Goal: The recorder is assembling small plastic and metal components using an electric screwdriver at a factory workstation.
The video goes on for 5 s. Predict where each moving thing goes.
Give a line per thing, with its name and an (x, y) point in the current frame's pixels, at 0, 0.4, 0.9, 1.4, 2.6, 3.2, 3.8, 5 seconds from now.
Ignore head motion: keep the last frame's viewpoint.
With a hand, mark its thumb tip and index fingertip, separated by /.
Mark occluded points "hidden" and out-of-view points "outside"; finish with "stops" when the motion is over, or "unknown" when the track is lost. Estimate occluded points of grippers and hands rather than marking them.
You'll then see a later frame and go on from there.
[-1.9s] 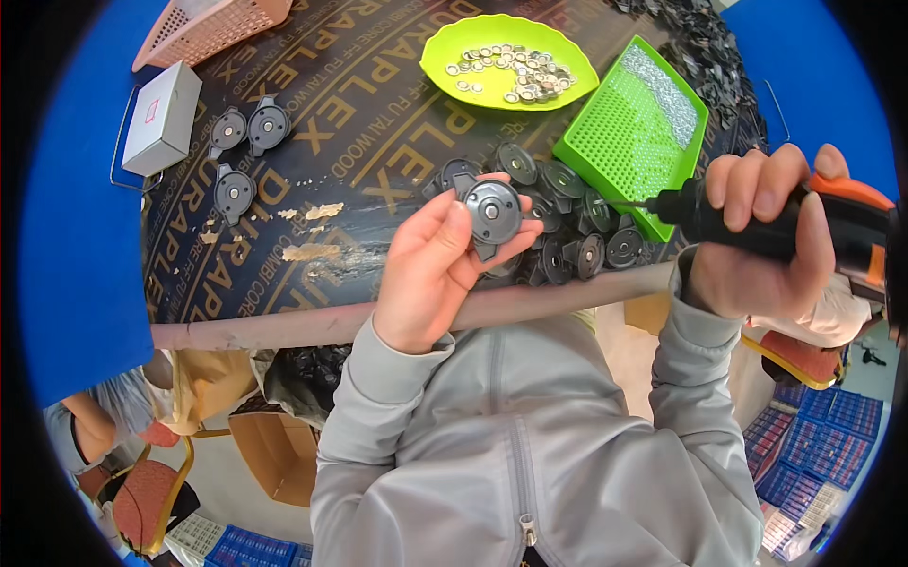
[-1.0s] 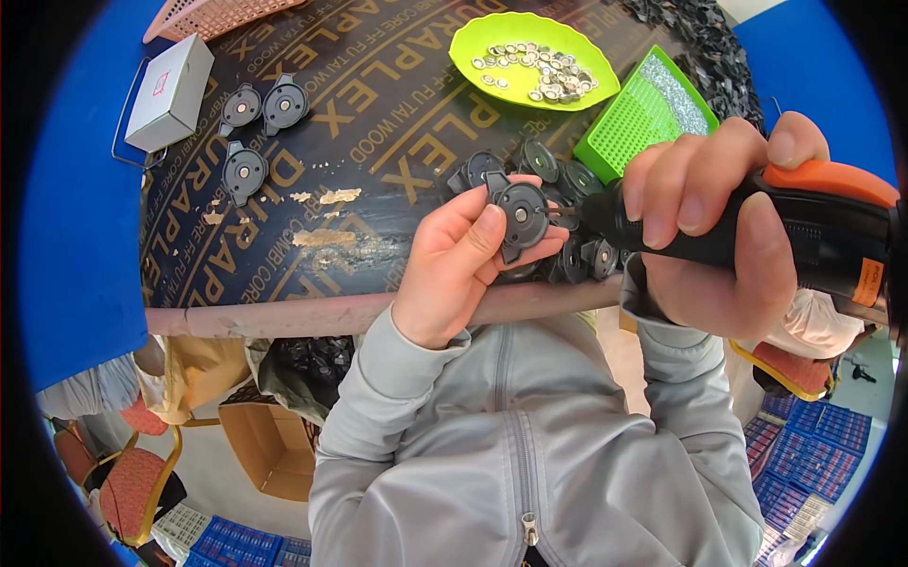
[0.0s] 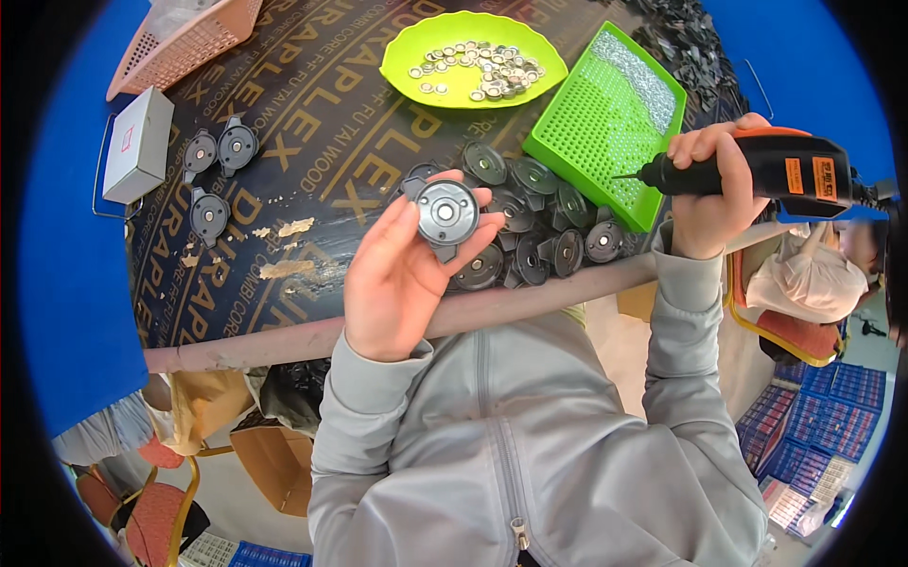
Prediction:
black and orange electric screwdriver: (752, 170) (753, 166) (756, 163) (726, 271) (701, 305) (816, 245) (777, 225) (753, 146)
round black plastic part: (445, 213) (441, 213) (443, 212) (456, 211) (460, 213) (406, 233) (351, 255) (351, 255)
round black plastic part: (209, 215) (209, 215) (209, 215) (209, 215) (209, 215) (209, 215) (212, 214) (479, 244)
left hand: (407, 202)/(455, 176) (400, 203)/(450, 175) (398, 202)/(448, 174) (419, 202)/(462, 174) (435, 209)/(468, 178) (432, 207)/(429, 160) (215, 215)/(190, 196) (485, 246)/(488, 213)
right hand: (726, 142)/(737, 113) (723, 139)/(735, 114) (726, 138)/(737, 111) (760, 300)/(789, 187) (643, 324)/(695, 223) (815, 271)/(812, 192) (744, 219)/(768, 184) (693, 119)/(716, 100)

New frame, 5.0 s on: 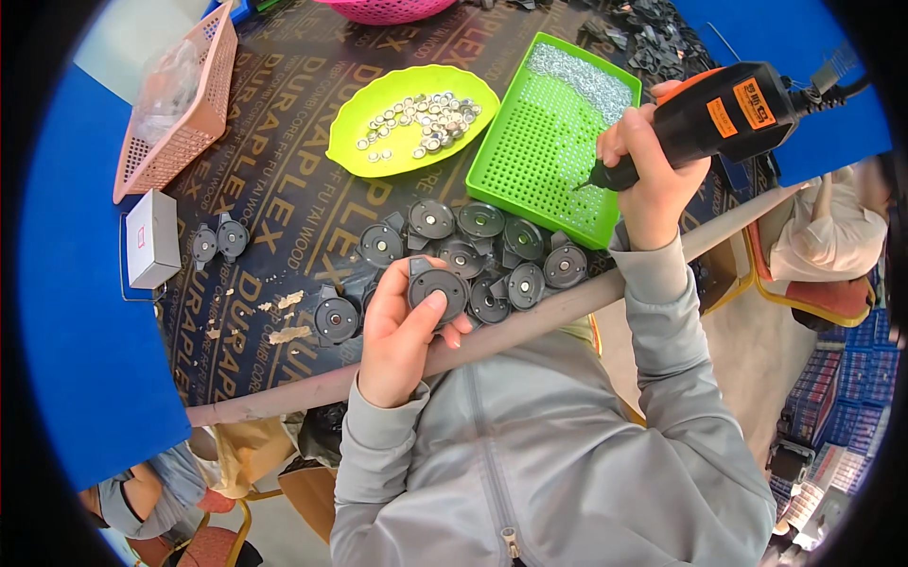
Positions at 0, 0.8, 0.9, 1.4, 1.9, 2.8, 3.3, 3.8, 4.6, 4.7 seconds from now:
black and orange electric screwdriver: (702, 125) (712, 127) (720, 135) (577, 228) (514, 244) (698, 136) (697, 118) (692, 118) (682, 222) (647, 251)
round black plastic part: (437, 295) (448, 294) (449, 290) (460, 288) (464, 287) (447, 284) (437, 284) (438, 281) stops
left hand: (439, 297)/(442, 264) (448, 292)/(453, 262) (452, 290)/(456, 260) (458, 289)/(464, 259) (463, 291)/(469, 261) (452, 279)/(453, 247) (406, 273)/(433, 241) unknown
right hand: (626, 117)/(649, 87) (641, 112)/(664, 73) (663, 112)/(683, 63) (533, 213)/(539, 70) (439, 225)/(433, 127) (653, 111)/(666, 41) (700, 120)/(649, 79) (702, 118)/(649, 74) (825, 279)/(664, 68) (801, 314)/(609, 75)

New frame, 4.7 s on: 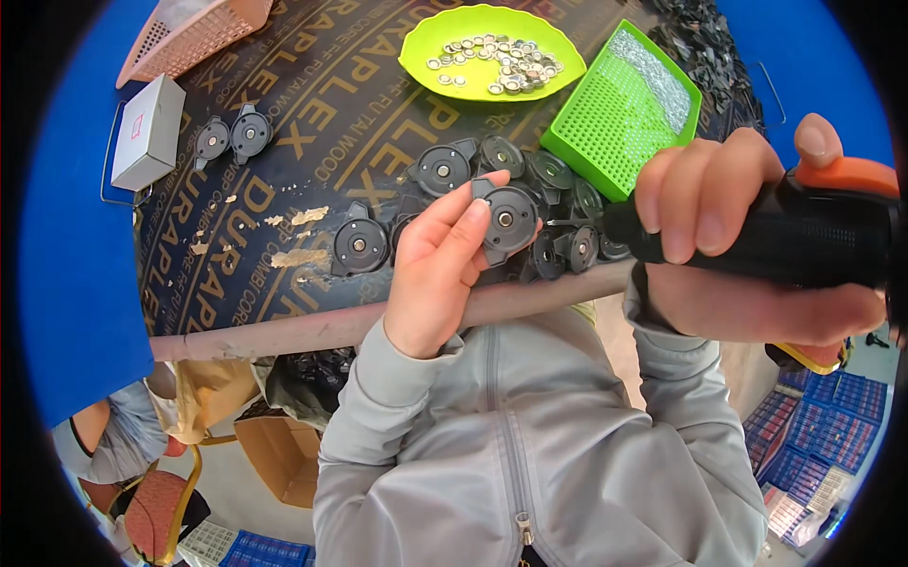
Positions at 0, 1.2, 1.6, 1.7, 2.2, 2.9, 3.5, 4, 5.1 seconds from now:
black and orange electric screwdriver: (773, 230) (748, 227) (740, 223) (737, 221) (781, 158) (765, 138) (768, 278) (721, 291) (765, 288)
left hand: (481, 203)/(506, 175) (497, 211)/(510, 176) (495, 216)/(509, 178) (495, 215)/(509, 177) (485, 206)/(503, 176) (480, 208)/(497, 175) (488, 208)/(504, 176) (494, 213)/(506, 173) (493, 227)/(503, 191)
right hand: (858, 301)/(784, 92) (821, 352)/(734, 109) (813, 351)/(728, 116) (827, 341)/(753, 109) (816, 169)/(765, 101) (782, 140)/(739, 93) (844, 408)/(850, 200) (779, 445)/(783, 211) (812, 416)/(827, 188)

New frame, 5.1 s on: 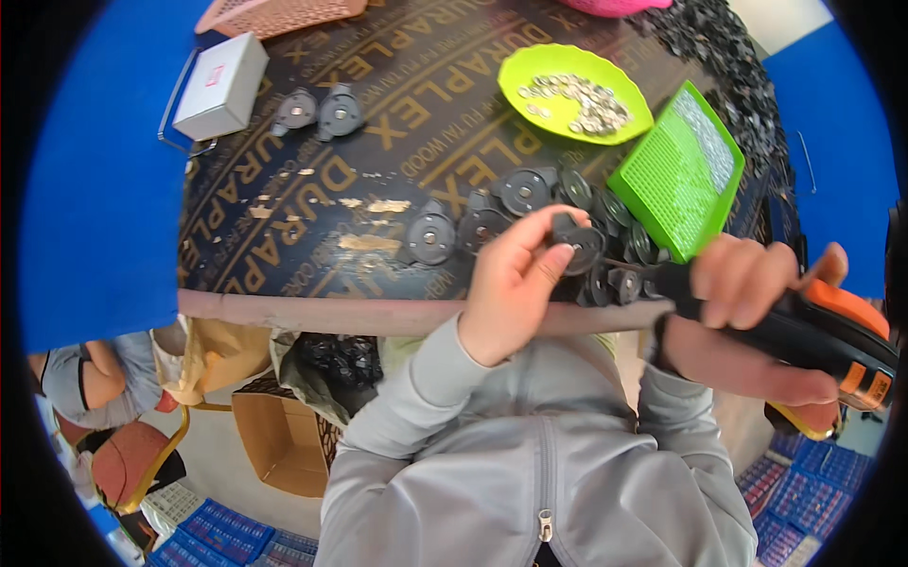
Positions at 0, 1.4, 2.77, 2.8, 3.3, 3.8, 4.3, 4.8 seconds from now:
black and orange electric screwdriver: (780, 323) (806, 286) (791, 239) (794, 237) (804, 271) (781, 265) (775, 268) (815, 257)
round black plastic part: (577, 247) (505, 254) hidden hidden hidden hidden hidden hidden
round black plastic part: (339, 113) (326, 100) (560, 263) (560, 263) (583, 269) (587, 272) (584, 269) (575, 245)
left hand: (562, 250)/(574, 219) (341, 112)/(331, 83) (580, 262)/(582, 229) (581, 263)/(582, 232) (594, 269)/(601, 242) (596, 271)/(605, 246) (593, 268)/(601, 251) (576, 234)/(586, 211)
right hand: (809, 430)/(834, 250) (773, 288)/(788, 239) (734, 208)/(759, 186) (737, 208)/(763, 187) (808, 254)/(836, 186) (712, 247)/(766, 151) (677, 243)/(730, 190) (786, 220)/(812, 191)

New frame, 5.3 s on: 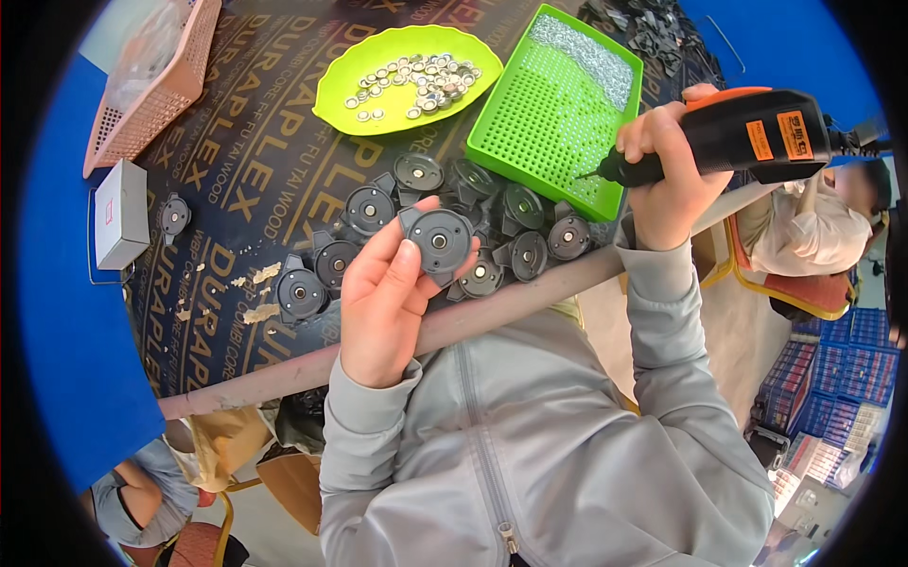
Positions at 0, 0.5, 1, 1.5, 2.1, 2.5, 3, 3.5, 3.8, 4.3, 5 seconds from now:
black and orange electric screwdriver: (726, 137) (717, 131) (709, 243) (633, 257) (636, 285) (756, 206) (728, 155) (743, 158) (736, 228) (608, 318) (583, 364)
left hand: (410, 240)/(432, 201) (407, 240)/(428, 200) (423, 240)/(439, 200) (435, 246)/(443, 195) (433, 250)/(443, 206) (424, 244)/(435, 204) (405, 242)/(421, 202) (408, 242)/(423, 199) (418, 241)/(428, 200) (430, 245)/(433, 197) (434, 247)/(434, 198)
right hand: (658, 120)/(684, 87) (651, 115)/(677, 82) (709, 209)/(752, 105) (582, 208)/(632, 54) (542, 269)/(597, 173) (738, 167)/(769, 105) (666, 130)/(694, 100) (684, 130)/(711, 97) (756, 199)/(785, 126) (608, 311)/(675, 216) (515, 335)/(583, 270)

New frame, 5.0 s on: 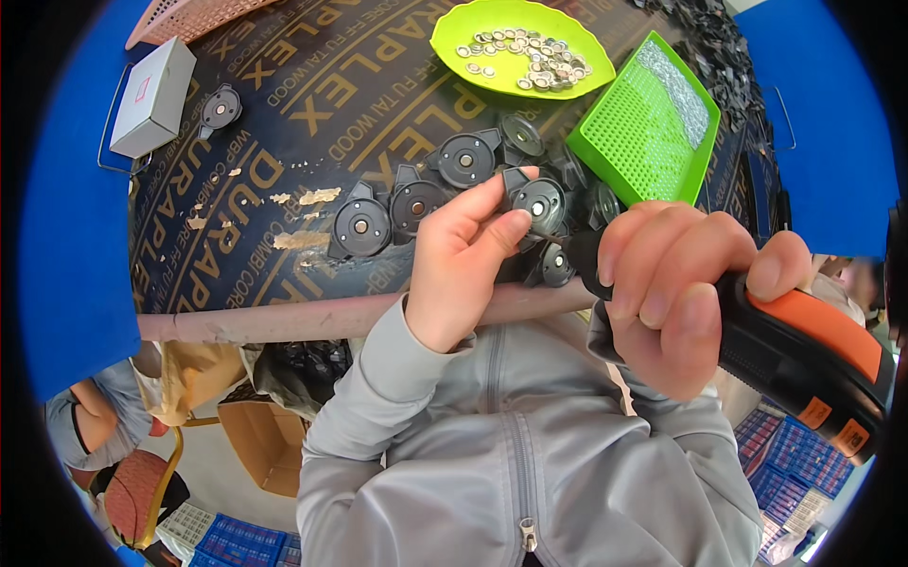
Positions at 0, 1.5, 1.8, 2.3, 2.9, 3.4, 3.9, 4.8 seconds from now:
black and orange electric screwdriver: (752, 333) (781, 268) (779, 266) (783, 268) (816, 275) (799, 218) (791, 210) (786, 310)
round black plastic part: (536, 207) (479, 257) (479, 257) (479, 257) hidden hidden hidden hidden
round black plastic part: (220, 109) (220, 109) (220, 109) (229, 108) (504, 295) (523, 242) (522, 243) (557, 243)
right hand: (689, 306)/(768, 261) (787, 261)/(781, 228) (787, 261)/(779, 227) (783, 264)/(780, 227) (839, 326)/(818, 228) (805, 230)/(765, 160) (797, 222)/(761, 155) (795, 506)/(859, 237)

